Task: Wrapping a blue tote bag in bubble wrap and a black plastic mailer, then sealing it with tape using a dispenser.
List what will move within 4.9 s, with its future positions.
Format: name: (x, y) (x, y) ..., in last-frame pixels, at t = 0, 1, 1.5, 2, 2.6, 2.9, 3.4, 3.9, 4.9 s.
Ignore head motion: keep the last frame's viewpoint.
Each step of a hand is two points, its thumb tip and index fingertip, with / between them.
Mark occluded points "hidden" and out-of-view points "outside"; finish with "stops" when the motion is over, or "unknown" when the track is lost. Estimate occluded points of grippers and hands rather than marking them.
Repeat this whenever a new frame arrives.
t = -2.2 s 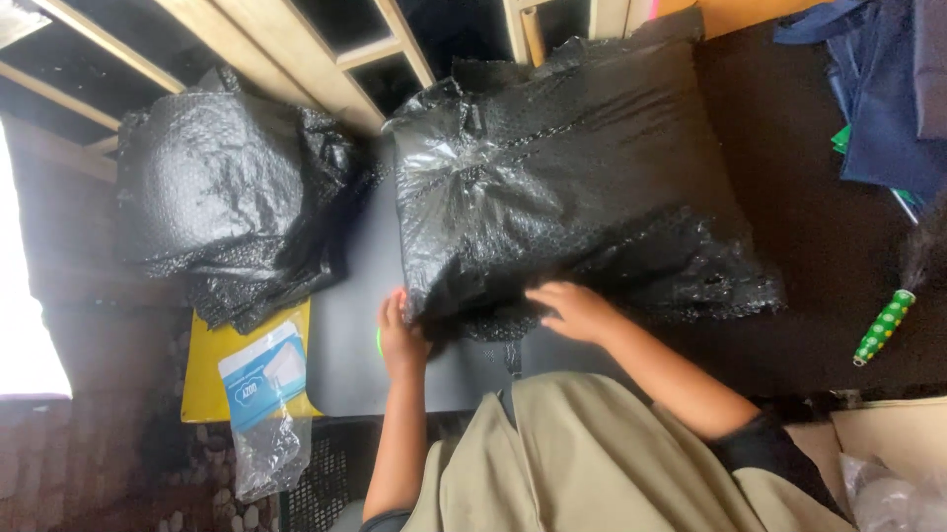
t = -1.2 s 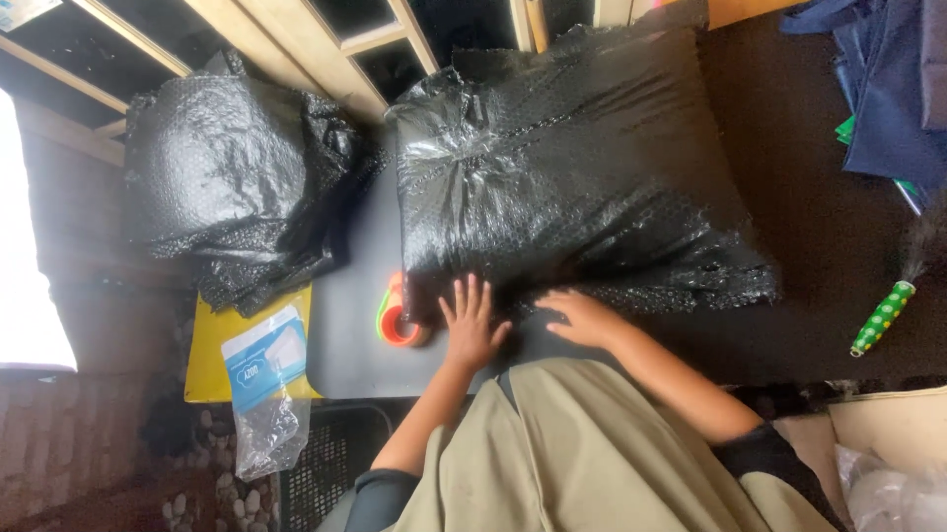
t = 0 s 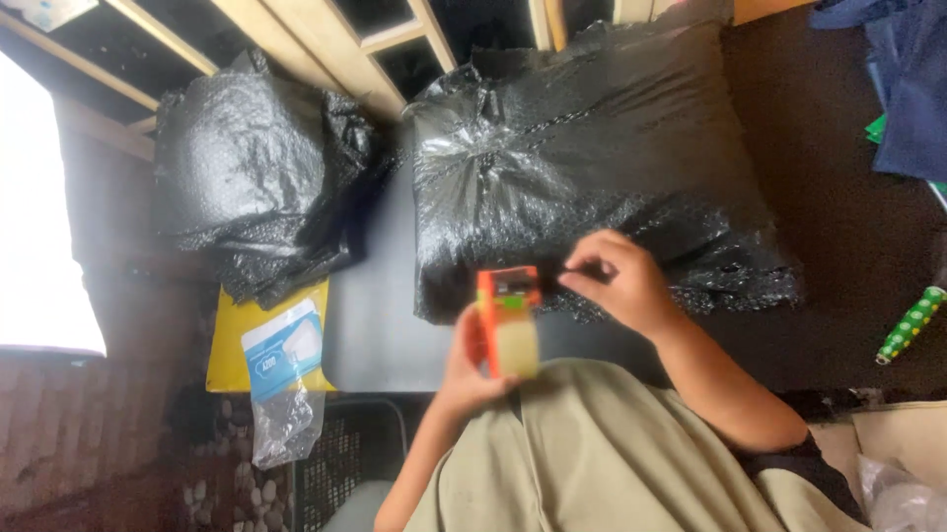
orange tape dispenser: (509, 322) (535, 296) (533, 303) (548, 315) (547, 338) (545, 338) (543, 344) (541, 351) (486, 373)
left hand: (529, 385)/(485, 300) (546, 342)/(529, 336) (537, 338)/(527, 342) (536, 342)/(529, 343) (532, 362)/(526, 361) (515, 365)/(516, 367) (512, 363)/(499, 376) (525, 377)/(512, 372) (467, 391)/(444, 397)
right hand: (561, 280)/(567, 269) (570, 275)/(577, 279) (555, 289)/(559, 276) (587, 292)/(598, 290) (668, 264)/(685, 268) (636, 271)/(659, 276) (619, 277)/(643, 280) (586, 316)/(603, 326) (689, 447)/(690, 443)

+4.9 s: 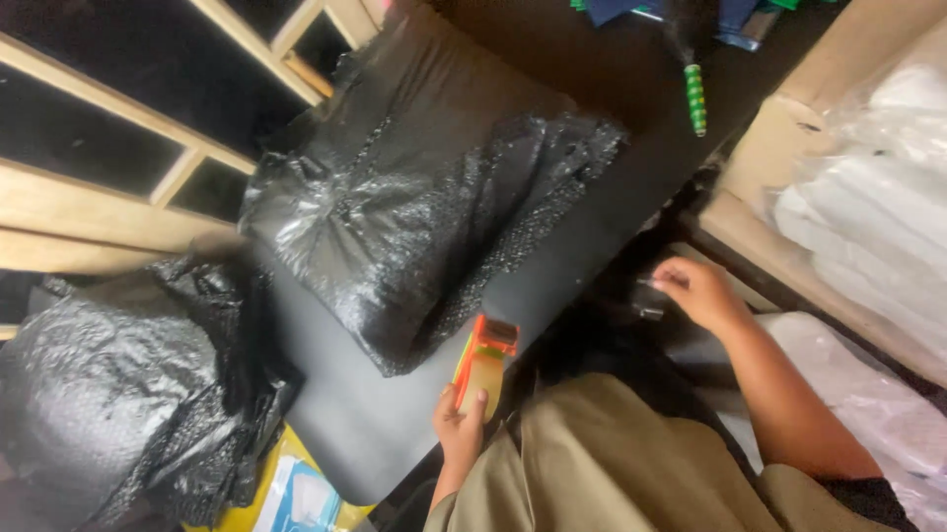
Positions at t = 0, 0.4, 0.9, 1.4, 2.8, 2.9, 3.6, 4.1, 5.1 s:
orange tape dispenser: (482, 364) (518, 335) (567, 310) (559, 302) (549, 319) (556, 316) (578, 305) (580, 292) (554, 313)
left hand: (481, 390)/(468, 413) (518, 359)/(514, 384) (572, 335)/(576, 356) (566, 331)/(551, 339) (563, 358)/(542, 349) (565, 356)/(545, 351) (584, 334)/(564, 337) (594, 329)/(560, 324) (559, 346)/(544, 363)
right hand: (656, 283)/(654, 281) (680, 195)/(681, 191) (679, 175)/(681, 168) (640, 191)/(639, 181) (610, 261)/(624, 253) (606, 241)/(622, 239) (595, 268)/(605, 268) (637, 258)/(640, 256) (634, 174)/(631, 159)

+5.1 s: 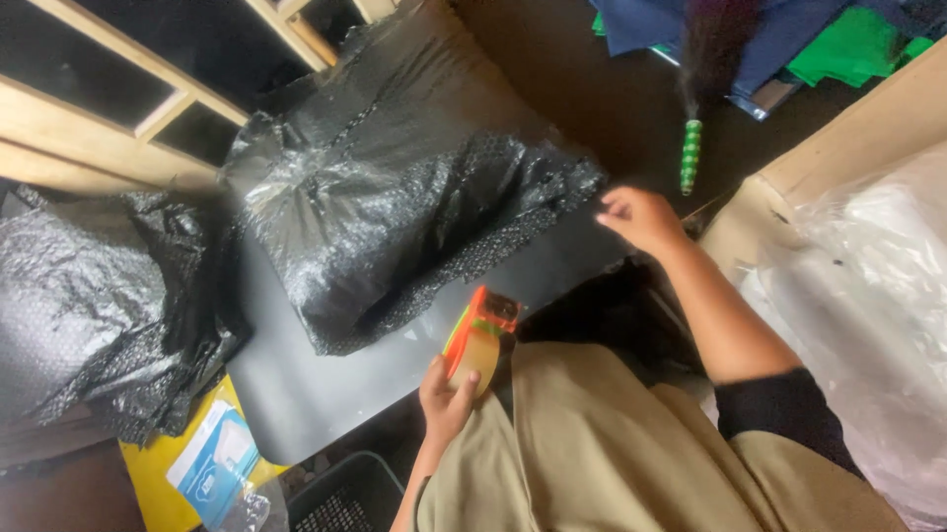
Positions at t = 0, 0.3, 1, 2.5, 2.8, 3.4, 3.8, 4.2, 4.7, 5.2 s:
orange tape dispenser: (478, 337) (467, 337) (448, 352) (504, 336) (525, 341) (497, 356) (458, 370) (428, 384) (454, 389) (487, 360)
left hand: (472, 369)/(456, 382) (471, 373)/(453, 376) (455, 381)/(435, 383) (503, 387)/(476, 359) (521, 378)/(506, 368) (489, 394)/(485, 394) (471, 411)/(452, 410) (434, 414)/(414, 416) (450, 417)/(435, 410) (477, 387)/(464, 385)
right hand: (599, 219)/(602, 203) (501, 308)/(497, 288) (465, 359)/(473, 354) (590, 321)/(602, 315) (612, 274)/(613, 265) (564, 267)/(562, 242) (485, 344)/(490, 345) (443, 392)/(448, 386) (475, 370)/(491, 372) (541, 291)/(555, 296)

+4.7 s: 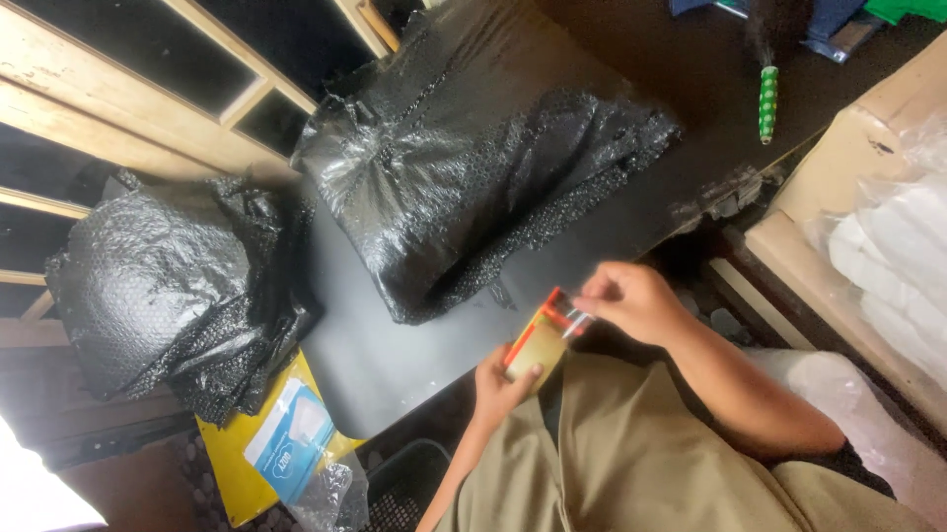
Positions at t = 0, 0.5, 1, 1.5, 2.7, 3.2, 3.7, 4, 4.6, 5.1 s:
orange tape dispenser: (542, 340) (574, 310) (590, 292) (553, 298) (538, 276) (557, 283) (552, 307) (553, 316) (522, 292) (543, 297)
left hand: (541, 367)/(523, 363) (563, 338)/(549, 339) (582, 322)/(569, 328) (549, 333)/(516, 311) (551, 308)/(532, 304) (565, 320)/(545, 316) (537, 339)/(533, 345) (548, 351)/(537, 348) (522, 335)/(504, 324) (545, 336)/(531, 341)
right hand: (575, 307)/(590, 308) (631, 231)/(646, 236) (607, 265)/(607, 275) (660, 254)/(661, 243) (573, 257)/(576, 257) (577, 261)/(590, 257) (611, 222)/(622, 216) (575, 266)/(586, 270) (630, 274)/(633, 264) (628, 244)/(620, 219)

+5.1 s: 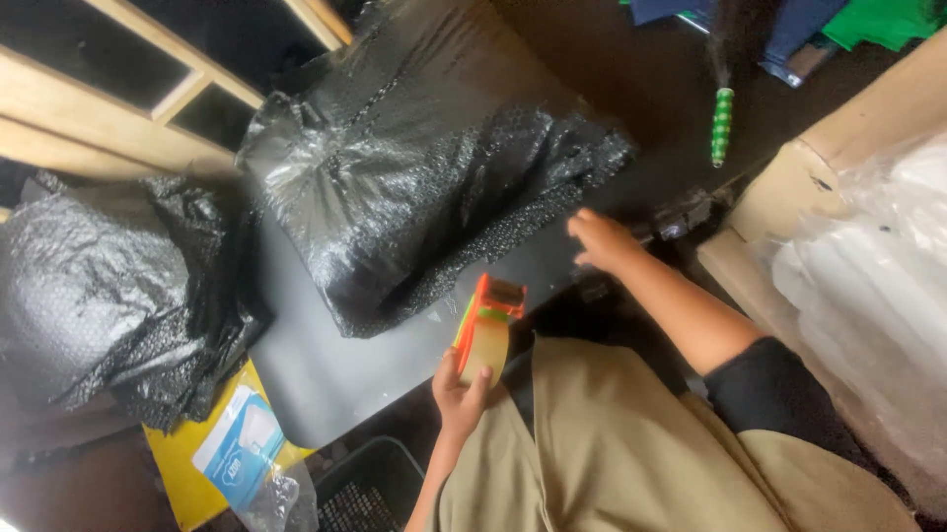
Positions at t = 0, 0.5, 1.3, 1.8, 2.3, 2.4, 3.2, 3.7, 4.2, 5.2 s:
orange tape dispenser: (487, 327) (480, 328) (446, 379) (420, 418) (292, 421) (292, 390) (318, 380) stops
black bubble-wrapped package: (422, 160) (422, 160) (422, 160) (422, 160) (422, 160) (422, 160) (422, 160) (428, 150) (435, 136) (439, 128)
left hand: (489, 364)/(476, 366) (498, 367)/(477, 363) (448, 422)/(427, 413) (394, 458)/(383, 458) (275, 480)/(276, 390) (303, 412)/(294, 421) (350, 386)/(321, 383) (488, 259)/(480, 229) (476, 242)/(475, 233) (474, 214)/(469, 211)
right hand: (580, 264)/(573, 238) (494, 298)/(498, 296) (481, 343)/(490, 347) (466, 342)/(474, 346) (507, 344)/(510, 337) (530, 323)/(530, 316) (520, 254)/(512, 236) (489, 240)/(471, 224) (495, 212)/(494, 215) (498, 207)/(479, 195)

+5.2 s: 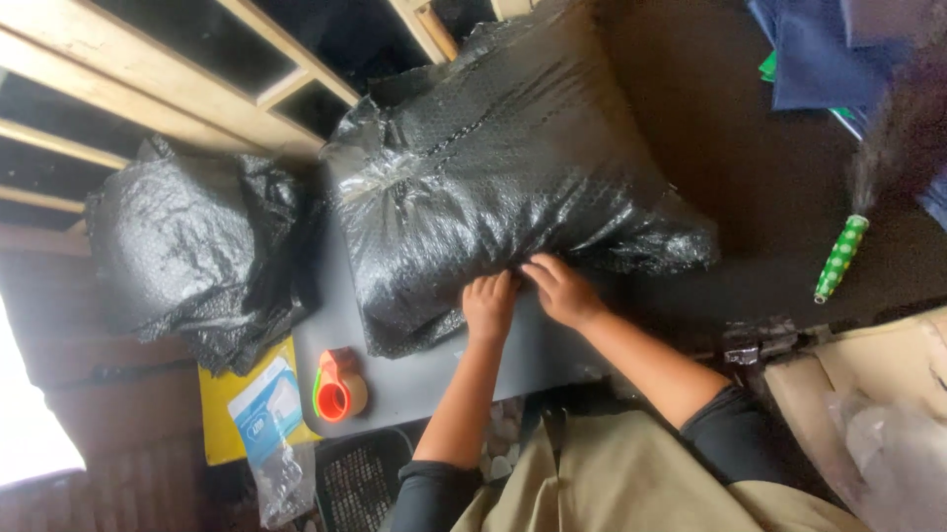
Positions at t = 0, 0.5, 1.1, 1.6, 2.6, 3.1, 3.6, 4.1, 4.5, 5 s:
black bubble-wrapped package: (500, 185) (485, 192) (482, 195) (483, 195) (475, 186) (477, 181) (484, 188) (484, 188) (479, 183) (482, 191)
left hand: (513, 279)/(508, 276) (506, 270)/(501, 273) (504, 275)/(498, 280) (506, 270)/(497, 275) (499, 266)/(493, 270) (381, 320)/(373, 313) (387, 350)/(379, 340) (430, 348)/(408, 340) (410, 338)/(412, 323) (403, 355)/(376, 347)
right hand: (539, 279)/(521, 265) (648, 277)/(655, 266) (776, 347)/(784, 345) (533, 308)/(536, 312) (505, 263)/(505, 250) (514, 268)/(512, 244) (437, 331)/(419, 329) (435, 331)/(431, 330) (423, 322)/(419, 318) (421, 340)/(408, 325)

